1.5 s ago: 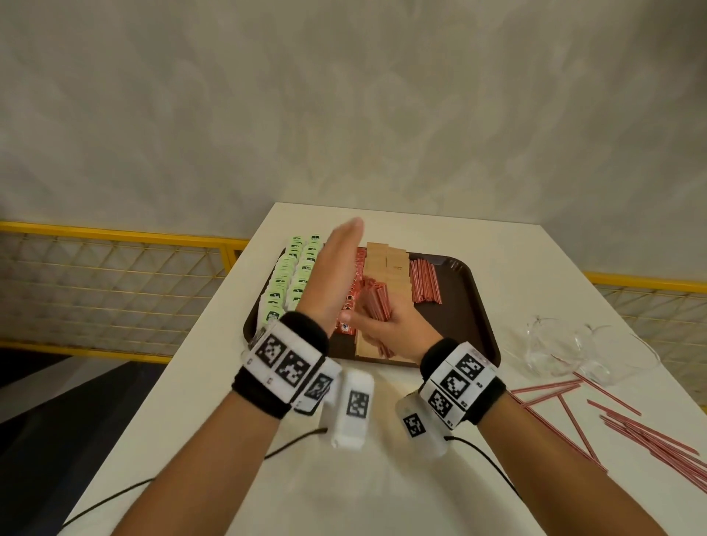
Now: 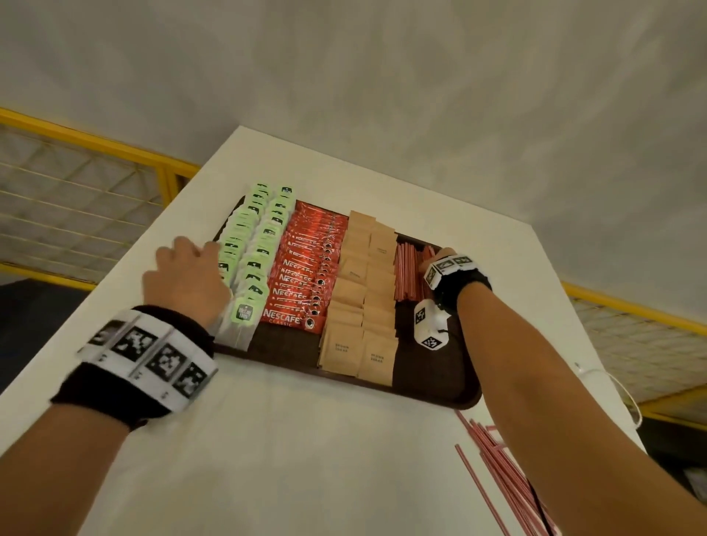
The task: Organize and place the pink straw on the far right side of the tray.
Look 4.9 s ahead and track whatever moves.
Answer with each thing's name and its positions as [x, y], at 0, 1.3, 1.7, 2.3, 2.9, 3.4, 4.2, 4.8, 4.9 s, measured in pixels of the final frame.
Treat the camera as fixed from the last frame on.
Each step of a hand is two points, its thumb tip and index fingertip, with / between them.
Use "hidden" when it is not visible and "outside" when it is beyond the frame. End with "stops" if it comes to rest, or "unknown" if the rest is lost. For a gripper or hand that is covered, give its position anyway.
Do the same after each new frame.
small bundle of pink straws: [426, 263] [425, 265] [423, 274] [425, 273] [424, 283] stops
bunch of pink straws: [506, 475] [506, 475] [506, 475] [506, 475] [506, 475] [506, 475] [549, 519] outside outside
left hand: [208, 277]/[211, 248] [412, 391]/[418, 384] [409, 403]/[415, 396] [411, 405]/[416, 396] [436, 417]/[442, 394] outside/[521, 453] outside/[525, 435] outside/[528, 484] outside/[532, 487]
right hand: [425, 267]/[425, 264] [399, 303]/[398, 306] [416, 313]/[415, 316] [402, 307]/[395, 308] [449, 307]/[435, 304] outside/[628, 506] [542, 493]/[550, 455] [534, 496]/[554, 427] [529, 518]/[543, 447]

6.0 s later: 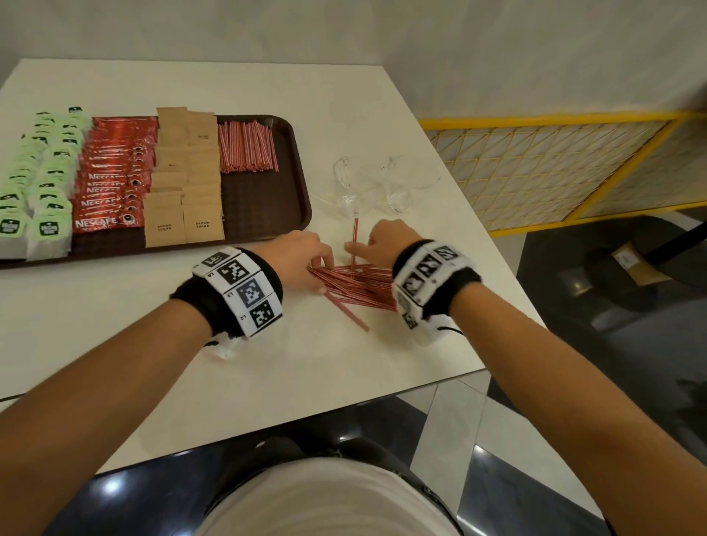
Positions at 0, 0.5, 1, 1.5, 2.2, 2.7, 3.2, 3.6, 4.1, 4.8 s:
bunch of pink straws: [359, 286] [358, 286] [349, 282] [343, 277] [347, 269] [377, 181] [384, 171] [386, 258] [380, 260] [373, 269]
left hand: [329, 287]/[333, 266] [318, 292]/[324, 250] [341, 300]/[331, 258] [344, 289]/[338, 268] [329, 246]/[326, 208] [375, 264]/[357, 209] [382, 264]/[393, 243] [381, 326]/[357, 254] [363, 281]/[362, 269] [360, 288]/[358, 284]
right hand: [346, 246]/[376, 258] [349, 265]/[360, 248] [350, 305]/[354, 271] [348, 290]/[345, 273] [337, 277]/[328, 264] [365, 159]/[357, 155] [362, 160]/[363, 168] [395, 293]/[388, 253] [381, 282]/[381, 274] [381, 292]/[379, 283]

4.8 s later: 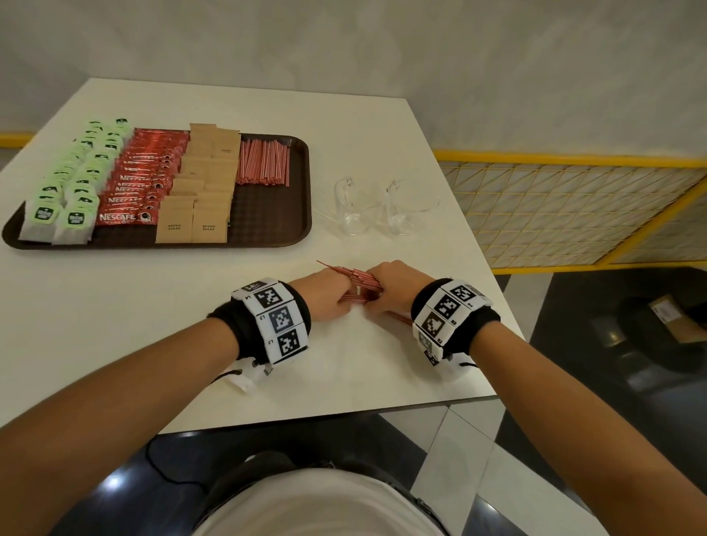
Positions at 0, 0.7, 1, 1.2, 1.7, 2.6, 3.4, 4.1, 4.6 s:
bunch of pink straws: [366, 286] [418, 253] [416, 259] [410, 269] [381, 269] [266, 173] [109, 171] [55, 164] [67, 162]
left hand: [347, 302]/[348, 299] [391, 316]/[379, 299] [376, 307]/[374, 301] [377, 309]/[371, 297] [365, 280]/[364, 280] [196, 164]/[237, 192] [71, 110]/[135, 133] [56, 97]/[144, 144] [147, 171]/[156, 167]
right hand: [367, 308]/[366, 299] [414, 259]/[408, 262] [406, 267]/[399, 267] [395, 287]/[391, 284] [373, 295]/[377, 292] [244, 132]/[253, 150] [87, 169]/[108, 177] [27, 181]/[70, 188] [37, 186]/[80, 191]

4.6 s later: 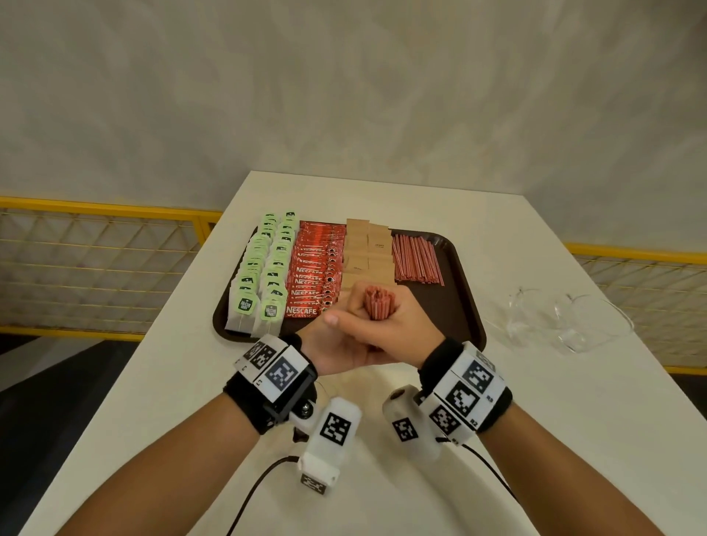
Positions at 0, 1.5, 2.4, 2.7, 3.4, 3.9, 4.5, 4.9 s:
bunch of pink straws: [380, 305] [445, 252] [439, 260] stops
left hand: [403, 299]/[411, 295] [440, 348]/[437, 342] [450, 355]/[441, 349] [455, 357]/[443, 348] stops
right hand: [326, 314]/[363, 322] [441, 249]/[440, 250] [451, 252]/[454, 250] [425, 284]/[422, 288] [442, 291]/[443, 291] [441, 284]/[440, 286] [443, 268]/[445, 277] [418, 262]/[419, 260]

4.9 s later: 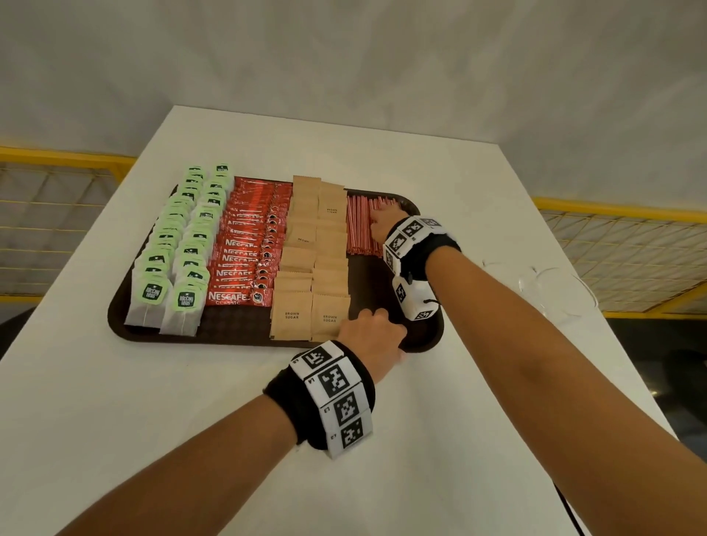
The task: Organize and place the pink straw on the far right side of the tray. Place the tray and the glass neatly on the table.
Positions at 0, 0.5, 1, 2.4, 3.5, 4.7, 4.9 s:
left hand: [404, 346]/[395, 333] [404, 344]/[396, 329] [410, 344]/[403, 326] [142, 278]/[141, 250] [180, 287]/[114, 262] [148, 295]/[147, 274] [149, 290]/[152, 262]
right hand: [374, 228]/[376, 223] [389, 226]/[388, 242] [414, 217]/[403, 202] [420, 325]/[433, 318] [431, 328]/[440, 313] [185, 298]/[204, 280] [182, 302]/[207, 272]

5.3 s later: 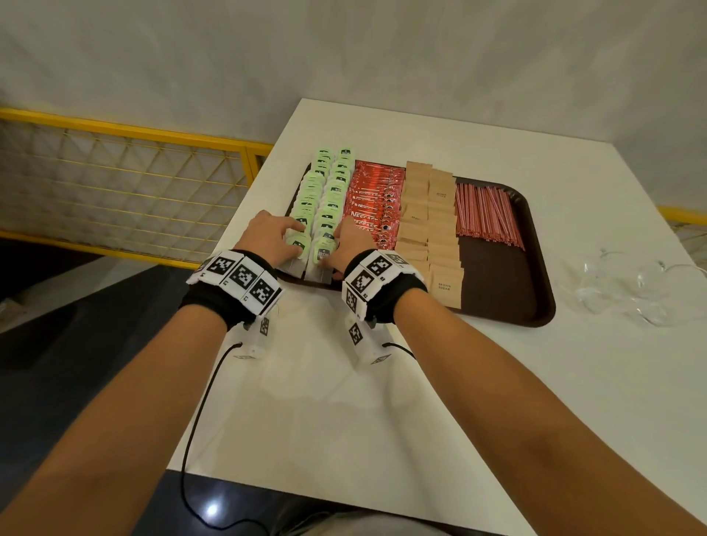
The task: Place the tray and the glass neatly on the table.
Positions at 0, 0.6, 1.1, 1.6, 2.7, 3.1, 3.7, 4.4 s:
clear glass cup: [603, 281] [603, 281] [603, 281] [603, 281] [603, 281] [603, 281] [602, 269] [588, 248]
clear glass cup: [666, 293] [666, 293] [666, 293] [666, 293] [666, 293] [666, 293] [659, 296] [618, 297]
left hand: [301, 247]/[302, 225] [281, 247]/[269, 236] [278, 263]/[271, 238] [270, 267]/[270, 243] [478, 250]/[480, 219] [635, 324]/[583, 274] [607, 301]/[570, 274] [603, 281]/[569, 239]
right hand: [319, 261]/[337, 236] [489, 279]/[494, 276] [545, 317]/[557, 309] [546, 319]/[551, 317] [553, 292]/[560, 274] [705, 352]/[685, 348] [676, 331]/[689, 291] [663, 319]/[647, 309]

